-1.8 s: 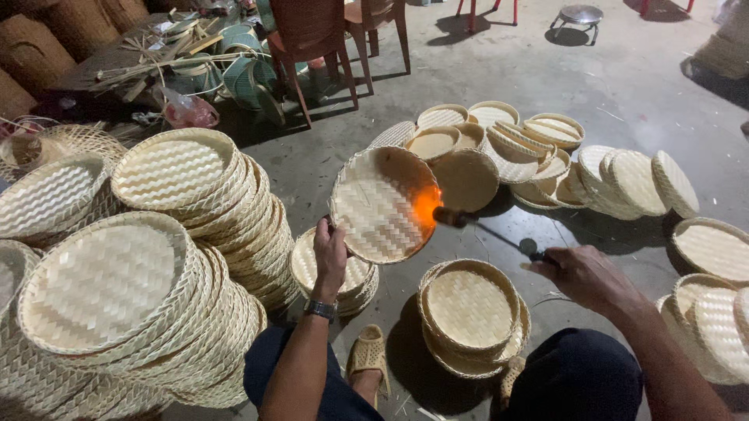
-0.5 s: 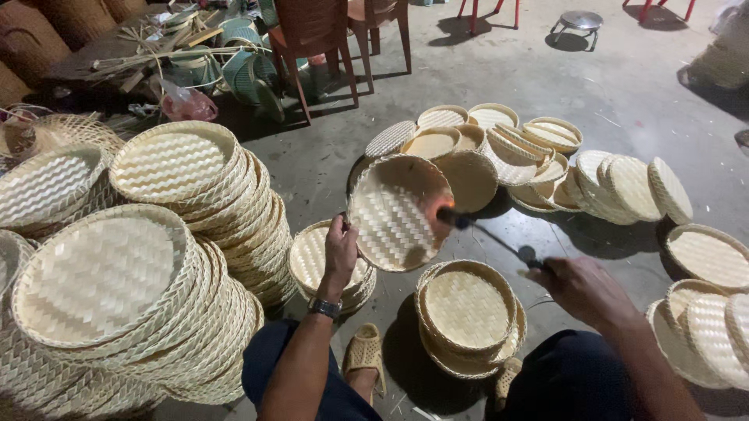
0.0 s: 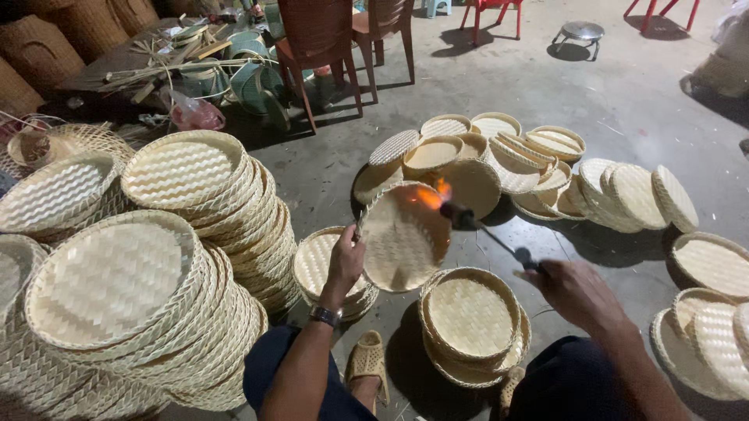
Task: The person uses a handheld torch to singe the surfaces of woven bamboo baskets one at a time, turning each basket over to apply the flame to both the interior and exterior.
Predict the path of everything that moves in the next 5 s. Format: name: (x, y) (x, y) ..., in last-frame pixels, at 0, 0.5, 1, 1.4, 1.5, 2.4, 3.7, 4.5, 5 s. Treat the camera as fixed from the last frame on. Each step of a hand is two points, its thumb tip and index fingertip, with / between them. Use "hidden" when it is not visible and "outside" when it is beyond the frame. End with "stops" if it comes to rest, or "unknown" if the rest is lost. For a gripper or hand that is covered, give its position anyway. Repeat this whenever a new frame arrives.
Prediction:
handheld gas torch: (500, 242) (557, 187) (540, 212) (510, 214) (510, 213) (475, 221) (517, 204) (470, 227) (491, 234)
round woven bamboo basket: (404, 236) (406, 263) (393, 240) (410, 223) (408, 222) (403, 206) (410, 197) (395, 186) (373, 182)
left hand: (362, 237)/(361, 225) (382, 234)/(402, 220) (386, 221)/(381, 205) (375, 208)/(380, 201) (372, 205)/(378, 201) (371, 206)/(378, 198) (359, 200)/(361, 192) (357, 197)/(363, 191) (323, 197)/(330, 190)
right hand: (526, 278)/(531, 283) (582, 229)/(590, 227) (562, 244)/(572, 252) (535, 249)/(531, 246) (536, 245)/(535, 243) (511, 255)/(508, 250) (552, 238)/(548, 248) (505, 259)/(508, 258) (530, 266)/(532, 270)

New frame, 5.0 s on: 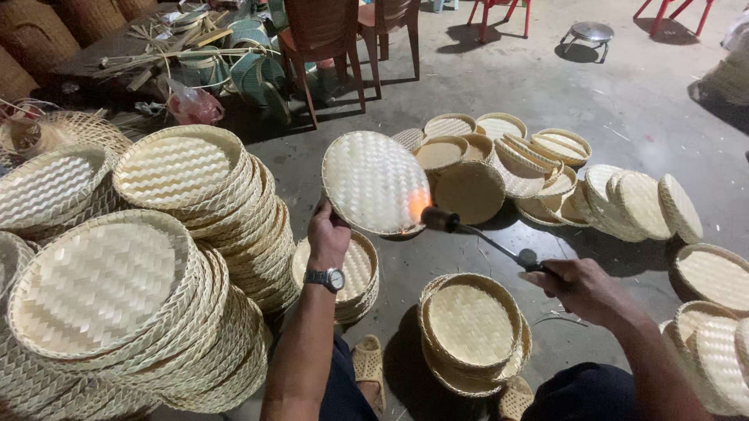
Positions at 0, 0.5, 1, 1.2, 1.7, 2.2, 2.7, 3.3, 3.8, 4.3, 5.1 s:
handheld gas torch: (497, 244) (513, 252) (535, 213) (531, 200) (469, 244) (517, 232) (530, 244) (536, 252) (544, 252) (547, 259) (560, 258)
round woven bamboo basket: (376, 184) (382, 184) (395, 205) (401, 210) (397, 213) (355, 219) (335, 257) stops
round woven bamboo basket: (472, 322) (472, 322) (472, 322) (472, 322) (472, 322) (472, 322) (472, 322) (472, 322) (471, 324) (465, 323) (476, 351)
left hand: (324, 199)/(331, 192) (320, 197)/(327, 186) (335, 203)/(339, 191) (345, 204)/(351, 198) (358, 204)/(367, 194) (370, 237)/(372, 235) (353, 283)/(356, 288) (383, 295)/(388, 285) (443, 344)/(424, 333) (434, 340)/(423, 325) (444, 340)/(432, 326)
right hand: (537, 280)/(538, 284) (549, 284)/(554, 296) (575, 246)/(581, 261) (564, 233)/(569, 243) (510, 272)/(518, 270) (538, 265)/(557, 269) (552, 280)/(565, 286) (557, 285)/(567, 290) (565, 289)/(572, 291) (572, 296)/(587, 305) (583, 298)/(596, 309)

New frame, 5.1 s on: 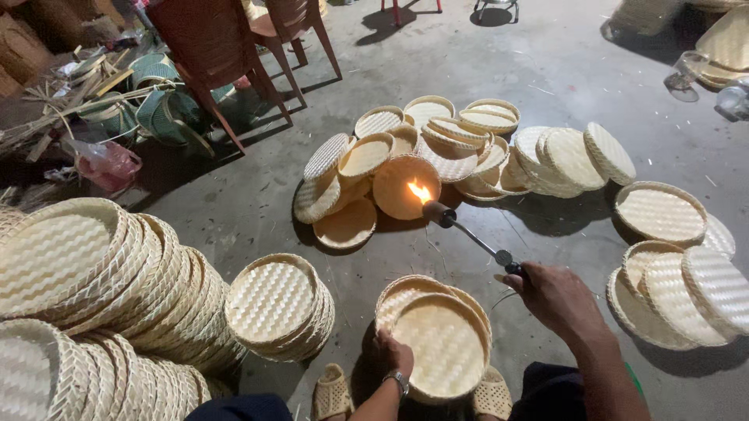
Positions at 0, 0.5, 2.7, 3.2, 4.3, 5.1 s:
handheld gas torch: (479, 241) (479, 241) (477, 182) (391, 258) (417, 206) (417, 193)
round woven bamboo basket: (438, 347) (450, 355) (240, 177) (266, 172) (282, 185) (305, 195)
left hand: (403, 345)/(390, 333) (411, 354)/(398, 346) (223, 241)/(226, 241) (257, 232)/(251, 234) (253, 233)/(254, 229) (270, 233)/(269, 226)
right hand: (506, 278)/(524, 285) (505, 279)/(520, 286) (490, 255)/(497, 242) (425, 289)/(436, 279) (448, 245)/(461, 244) (444, 228)/(451, 221)

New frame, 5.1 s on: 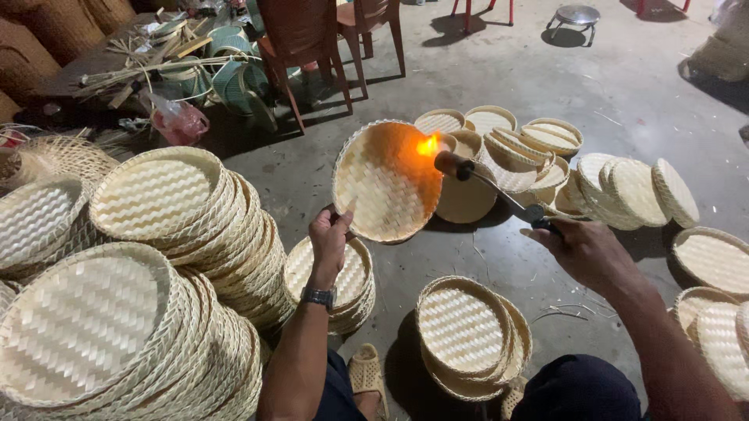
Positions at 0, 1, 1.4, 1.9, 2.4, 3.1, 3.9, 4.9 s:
handheld gas torch: (508, 198) (495, 182) (471, 186) (461, 195) (547, 168) (545, 150) (482, 220) (451, 261)
round woven bamboo basket: (387, 181) (397, 198) (406, 201) (407, 199) (407, 186) (472, 232) (426, 223) (335, 183)
left hand: (350, 211)/(349, 204) (361, 212)/(362, 211) (368, 213)/(368, 215) (366, 220)/(364, 214) (377, 238)/(382, 229) (407, 247)/(405, 225) (369, 234)/(371, 226) (312, 231)/(303, 227)
right hand: (532, 236)/(536, 231) (520, 218)/(527, 223) (503, 223)/(503, 222) (496, 236)/(495, 232) (547, 225)/(545, 228) (541, 215)/(543, 215) (510, 259)/(510, 253) (483, 295)/(487, 294)

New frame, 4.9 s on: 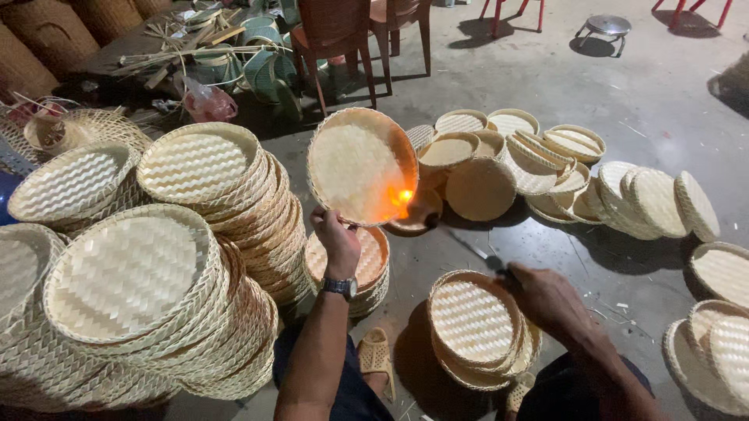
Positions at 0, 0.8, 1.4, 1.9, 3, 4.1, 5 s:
handheld gas torch: (472, 248) (496, 240) (512, 231) (516, 216) (525, 239) (504, 246) (515, 245)
round woven bamboo basket: (363, 167) (379, 178) (393, 190) (402, 202) (416, 238) (424, 266) (424, 229)
left hand: (338, 212)/(329, 208) (339, 212)/(335, 207) (344, 209)/(343, 206) (354, 210)/(353, 209) (383, 223)/(389, 207) (395, 235)/(400, 228) (374, 216)/(386, 211)
right hand: (501, 281)/(504, 282) (524, 271)/(530, 270) (539, 262)/(542, 265) (543, 255)/(542, 258) (559, 277)/(552, 270) (528, 279)/(532, 284) (544, 282)/(536, 277)

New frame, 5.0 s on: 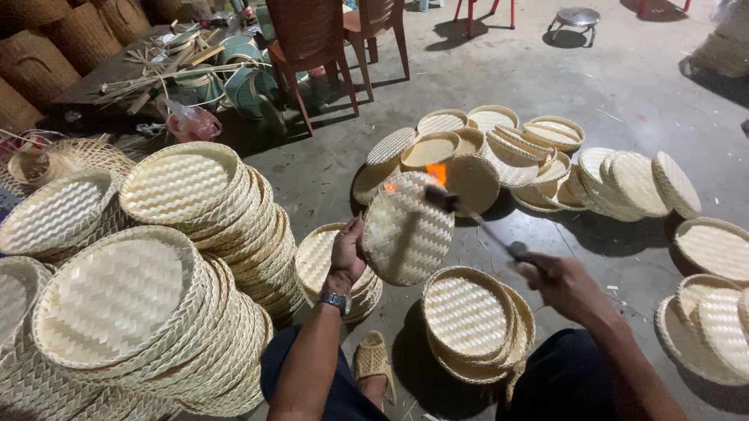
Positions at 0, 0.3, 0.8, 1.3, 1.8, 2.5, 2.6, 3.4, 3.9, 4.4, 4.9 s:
handheld gas torch: (494, 235) (467, 246) (478, 219) (487, 214) (503, 208) (475, 259) (492, 251) (492, 261) (505, 203) (450, 238) (460, 242)
round woven bamboo basket: (407, 228) (405, 221) (396, 217) (385, 204) (375, 195) (371, 193) (369, 192) (360, 189) (390, 208) (385, 219) (369, 215)
left hand: (357, 220)/(368, 213) (355, 219)/(364, 214) (343, 216)/(351, 212) (328, 216)/(340, 204) (311, 212)/(325, 200) (312, 211)/(322, 198) (308, 212)/(320, 197) (300, 213)/(312, 196) (330, 211)/(342, 206) (342, 212)/(352, 207) (327, 211)/(337, 205)
right hand: (523, 269)/(517, 264) (504, 276)/(496, 269) (509, 257)/(506, 257) (523, 250)/(515, 246) (533, 243)/(528, 243) (521, 285)/(515, 282) (529, 282)/(521, 278) (525, 292)/(522, 302) (535, 242)/(527, 240) (493, 263)/(491, 258) (496, 274)/(497, 269)

